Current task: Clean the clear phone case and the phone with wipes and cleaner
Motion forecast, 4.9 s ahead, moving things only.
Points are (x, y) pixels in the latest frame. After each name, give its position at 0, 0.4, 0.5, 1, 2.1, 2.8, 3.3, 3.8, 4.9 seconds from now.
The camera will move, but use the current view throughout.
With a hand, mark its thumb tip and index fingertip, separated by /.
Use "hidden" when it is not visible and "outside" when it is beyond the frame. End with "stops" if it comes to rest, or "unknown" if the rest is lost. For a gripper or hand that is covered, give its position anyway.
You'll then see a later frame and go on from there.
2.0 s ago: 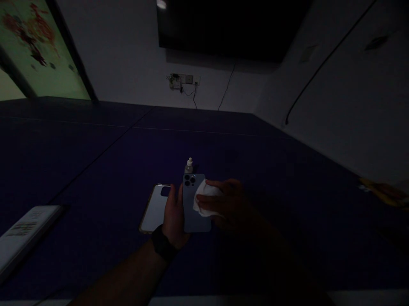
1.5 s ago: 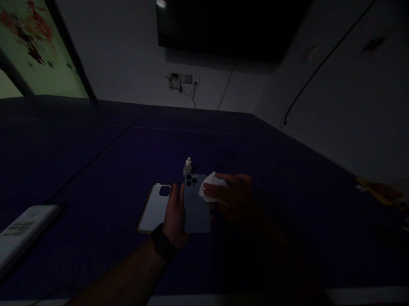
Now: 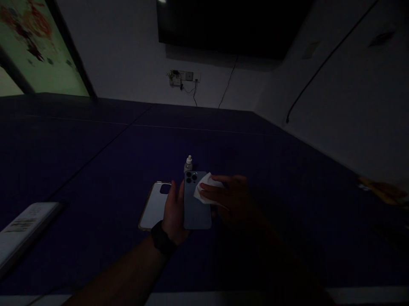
white wipe: (208, 190) (203, 200) (203, 206) (197, 206) (201, 201) (209, 198) (198, 200) (209, 195) (211, 197)
right hand: (216, 205)/(198, 195) (209, 219)/(189, 207) (208, 222)/(188, 211) (208, 222)/(187, 209) (209, 216)/(190, 206) (213, 215)/(193, 206) (214, 216)/(191, 205) (216, 212)/(195, 199) (216, 214)/(196, 204)

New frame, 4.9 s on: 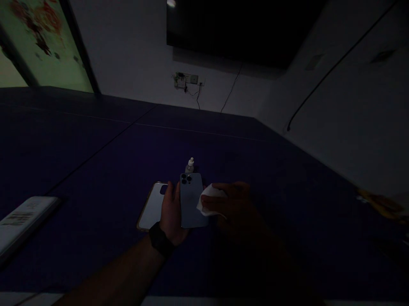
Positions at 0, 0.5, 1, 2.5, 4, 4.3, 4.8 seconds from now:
white wipe: (212, 201) (200, 205) (204, 199) (195, 207) (196, 209) (197, 208) (204, 199)
right hand: (215, 218)/(196, 207) (213, 221)/(191, 211) (205, 225)/(192, 203) (203, 227)/(182, 217) (197, 235)/(183, 212) (201, 223)/(184, 209) (208, 216)/(191, 208)

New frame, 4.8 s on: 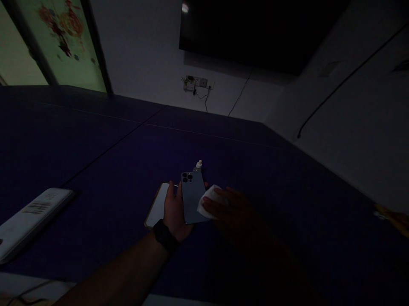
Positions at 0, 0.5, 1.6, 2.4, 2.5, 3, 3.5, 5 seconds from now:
blue smartphone: (194, 196) (196, 199) (210, 216) (203, 206) (202, 206) (205, 209) stops
white wipe: (212, 202) (207, 211) (225, 180) (199, 218) (200, 212) (203, 203) (206, 198) (223, 179)
left hand: (176, 180)/(195, 175) (177, 182)/(197, 176) (193, 185)/(218, 190) (180, 184)/(205, 183) (182, 184)/(206, 183) (184, 185)/(207, 185) (185, 184)/(208, 185) (187, 181)/(209, 184)
right hand: (215, 220)/(198, 210) (217, 223)/(197, 215) (228, 190)/(219, 179) (205, 234)/(186, 226) (207, 226)/(189, 216) (208, 219)/(191, 211) (210, 216)/(193, 205) (226, 193)/(216, 178)

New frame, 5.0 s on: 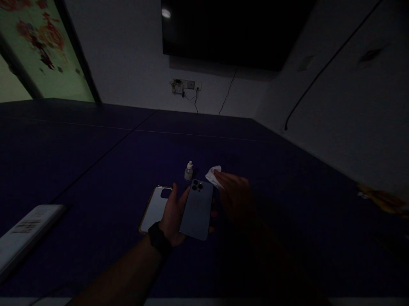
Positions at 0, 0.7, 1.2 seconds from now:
white wipe: (214, 177) (197, 213) (193, 224)
right hand: (218, 190)/(207, 177) (208, 229)/(190, 221) (207, 238)/(185, 233)

